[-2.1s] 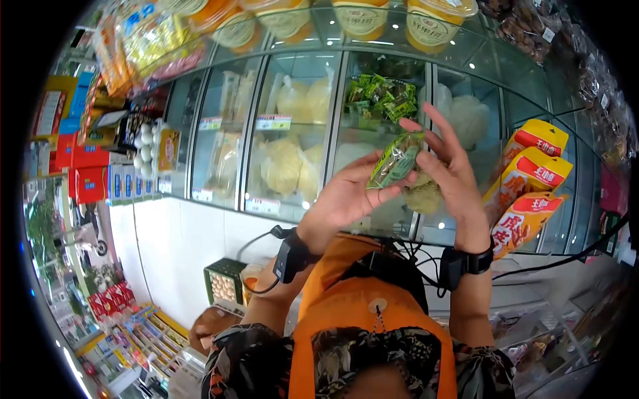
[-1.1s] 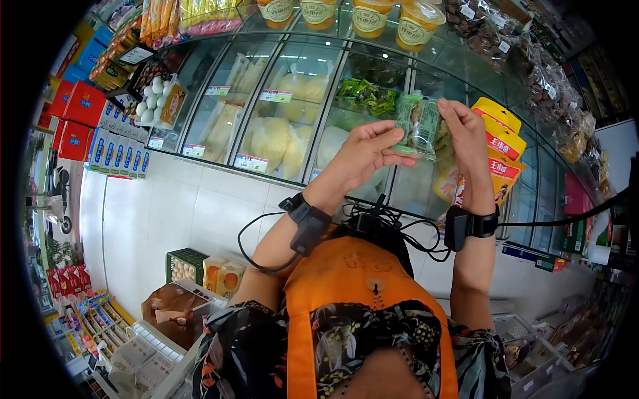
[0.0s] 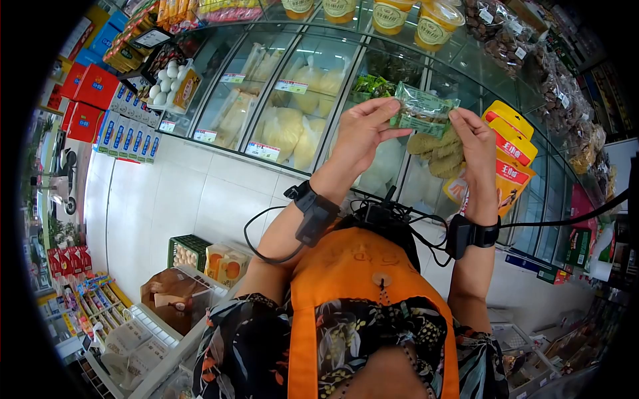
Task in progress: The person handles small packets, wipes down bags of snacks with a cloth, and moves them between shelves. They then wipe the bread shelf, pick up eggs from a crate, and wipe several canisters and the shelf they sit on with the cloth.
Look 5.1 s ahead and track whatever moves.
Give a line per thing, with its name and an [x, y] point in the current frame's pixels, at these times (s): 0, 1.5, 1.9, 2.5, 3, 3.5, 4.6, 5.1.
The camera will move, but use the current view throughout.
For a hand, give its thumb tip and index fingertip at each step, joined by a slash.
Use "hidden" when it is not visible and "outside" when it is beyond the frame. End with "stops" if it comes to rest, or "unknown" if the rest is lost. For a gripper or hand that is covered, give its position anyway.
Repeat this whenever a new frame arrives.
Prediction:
small green snack packet: [424, 110] [417, 109] [417, 109] [414, 108] [413, 110] [421, 100] [399, 111] [406, 102]
olive green cloth: [439, 152] [432, 146] [431, 146] [428, 146] [426, 149] [427, 150] [412, 162] [412, 160]
left hand: [393, 104]/[399, 100] [384, 105]/[387, 101] [383, 105]/[385, 100] [379, 104]/[382, 99] [380, 106]/[384, 101] [378, 106]/[385, 101] [379, 101]/[395, 96] [396, 116]/[398, 92]
right hand: [452, 115]/[450, 108] [444, 112]/[443, 105] [442, 112]/[441, 105] [440, 113]/[438, 107] [441, 114]/[439, 106] [452, 110]/[446, 104] [426, 124]/[424, 116] [428, 120]/[425, 111]

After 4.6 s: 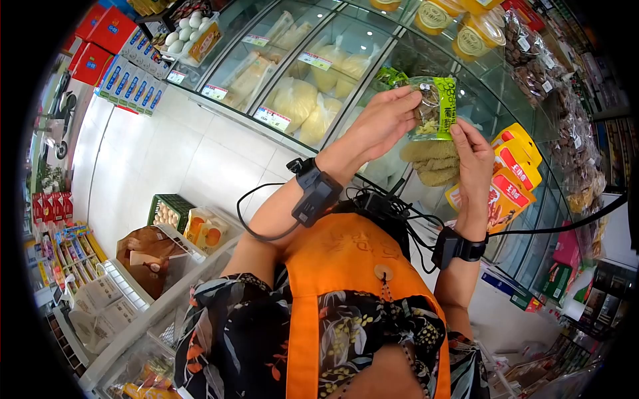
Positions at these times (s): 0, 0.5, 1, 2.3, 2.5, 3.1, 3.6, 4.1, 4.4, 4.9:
small green snack packet: [432, 108] [441, 102] [438, 114] [436, 120] [436, 119] [430, 118] [427, 118] stops
olive green cloth: [432, 161] [431, 158] [460, 156] [450, 152] [451, 151] [448, 149] [446, 148] stops
left hand: [419, 93]/[433, 92] [432, 111]/[437, 89] [432, 118]/[431, 107] [425, 130]/[426, 123] [426, 132]/[426, 125] [423, 135]/[423, 127] [422, 134]/[420, 125] [420, 134]/[419, 126] [420, 134]/[420, 126] [420, 128]/[418, 125]
right hand: [455, 127]/[453, 119] [457, 124]/[454, 115] [468, 119]/[469, 103] [462, 115]/[460, 111] [459, 112]/[460, 105] [451, 107]/[454, 105] [446, 105]/[450, 104] [444, 106]/[448, 105] stops

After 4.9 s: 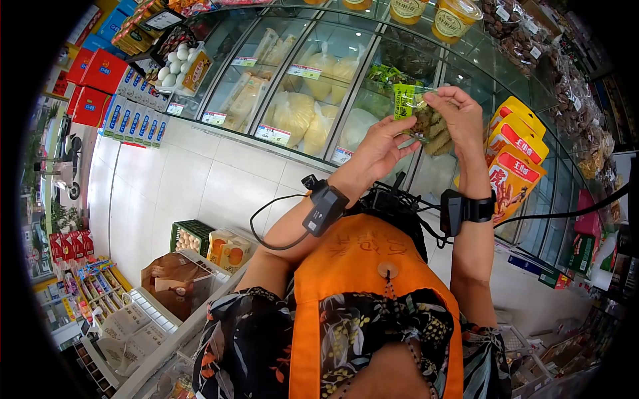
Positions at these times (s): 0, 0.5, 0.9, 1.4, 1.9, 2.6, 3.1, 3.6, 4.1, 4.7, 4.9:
small green snack packet: [413, 110] [405, 94] [407, 96] [410, 100] [396, 100] [392, 66] hidden hidden hidden hidden hidden
olive green cloth: [437, 136] [428, 147] [427, 145] [424, 146] [416, 144] [471, 182] [503, 231] [529, 234] [540, 223] [477, 207] [477, 207]
orange snack bag: [509, 181] [509, 181] [509, 181] [509, 181] [509, 181] [509, 181] [509, 181] [545, 182] [501, 142] [417, 142] [418, 144]
pair of yellow snack bags: [517, 131] [517, 131] [517, 131] [517, 131] [517, 131] [517, 131] [517, 131] [517, 131] [517, 131] [514, 163] [505, 159]
left hand: [411, 120]/[409, 117] [400, 103]/[400, 102] [402, 106]/[401, 103] [393, 104]/[391, 94] [390, 98]/[400, 103] [383, 51]/[389, 60] [493, 144]/[493, 145] [545, 156]/[540, 156] [447, 73]/[460, 71] [383, 98]/[393, 101] [389, 102]/[395, 105]
right hand: [428, 96]/[432, 94] [421, 115]/[424, 105] [418, 117]/[421, 107] [421, 117]/[425, 112] [400, 119]/[402, 113] [479, 171]/[477, 170] [527, 218]/[530, 216] [552, 225]/[548, 219] [550, 215]/[549, 205] [526, 174]/[538, 169] [529, 161]/[532, 155]

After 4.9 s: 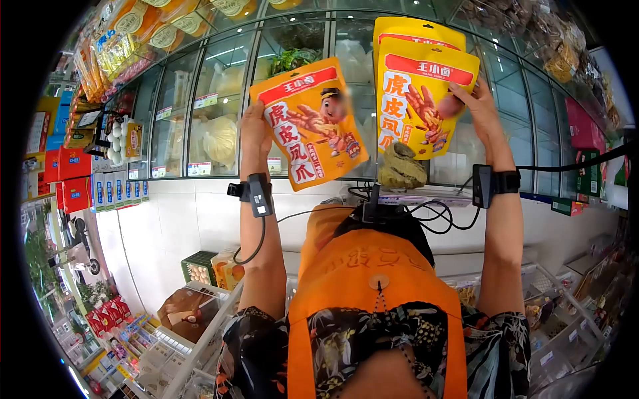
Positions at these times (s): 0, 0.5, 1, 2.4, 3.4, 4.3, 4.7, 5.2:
olive green cloth: [401, 168] [401, 168] [401, 168] [385, 163] [379, 169] [426, 124] [391, 132] [441, 113]
orange snack bag: [310, 124] [318, 125] [212, 166] [288, 100] [299, 94] stops
pair of yellow snack bags: [424, 95] [426, 97] [450, 72] [292, 132] stops
left hand: [261, 100]/[270, 98] [290, 113]/[292, 109] [167, 141]/[178, 110] [245, 91]/[241, 93] [368, 110]/[355, 89] [366, 119]/[359, 80] stops
right hand: [455, 85]/[464, 75] [469, 83]/[465, 78] [560, 77]/[557, 55] [391, 172]/[381, 151] [387, 182]/[373, 181] [432, 140]/[420, 125] [399, 156]/[379, 143] [445, 123]/[443, 102]

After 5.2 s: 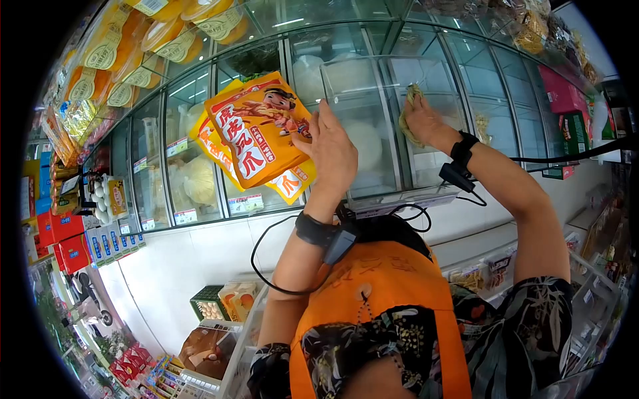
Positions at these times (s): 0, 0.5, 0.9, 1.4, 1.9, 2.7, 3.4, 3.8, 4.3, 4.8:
olive green cloth: [410, 115] [343, 99] [386, 92] [424, 168] [408, 175] [416, 166] [382, 102] [352, 116] [411, 166] [465, 162]
left hand: [336, 140]/[321, 103] [343, 140]/[328, 103] [340, 137]/[329, 100] [347, 138]/[327, 100] [344, 133]/[327, 99] [340, 132]/[330, 102] [339, 133]/[328, 101] [340, 135]/[325, 103] [337, 134]/[327, 102] [340, 122]/[322, 99]
right hand: [417, 123]/[411, 102] [356, 116]/[343, 107] [398, 111]/[387, 96] [420, 185]/[425, 165] [409, 181]/[406, 168] [433, 168]/[417, 157] [388, 99]/[387, 84] [346, 145]/[341, 137] [428, 174]/[421, 170] [477, 171]/[467, 158]

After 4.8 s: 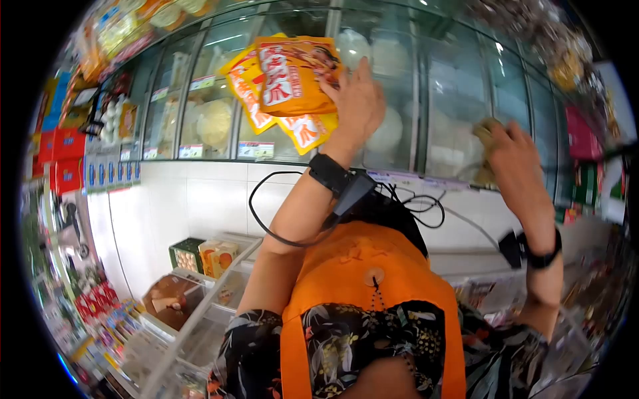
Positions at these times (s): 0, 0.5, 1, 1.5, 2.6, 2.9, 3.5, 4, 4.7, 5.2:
olive green cloth: [486, 150] [499, 172] [436, 126] [411, 162] [458, 195] [335, 114] [415, 129] [479, 148] [431, 189] [462, 167]
orange snack bag: [297, 76] [304, 74] [309, 70] [309, 70] [288, 43] [343, 31] [502, 142] [407, 114] [372, 71] [417, 58]
left hand: [375, 87]/[364, 61] [294, 78]/[249, 77] [371, 102]/[367, 69] [372, 99]/[376, 67] [254, 55]/[259, 52] [273, 101]/[286, 85] [353, 121]/[364, 96] [410, 141]/[418, 96] [338, 85]/[375, 67] [373, 87]/[383, 63]
right hand: [496, 161]/[489, 146] [536, 187]/[525, 193] [450, 134]/[446, 127] [411, 166]/[407, 162] [493, 182]/[478, 165] [324, 157]/[324, 139] [547, 201]/[511, 113] [413, 167]/[456, 119] [443, 147]/[437, 150] [480, 133]/[474, 128]

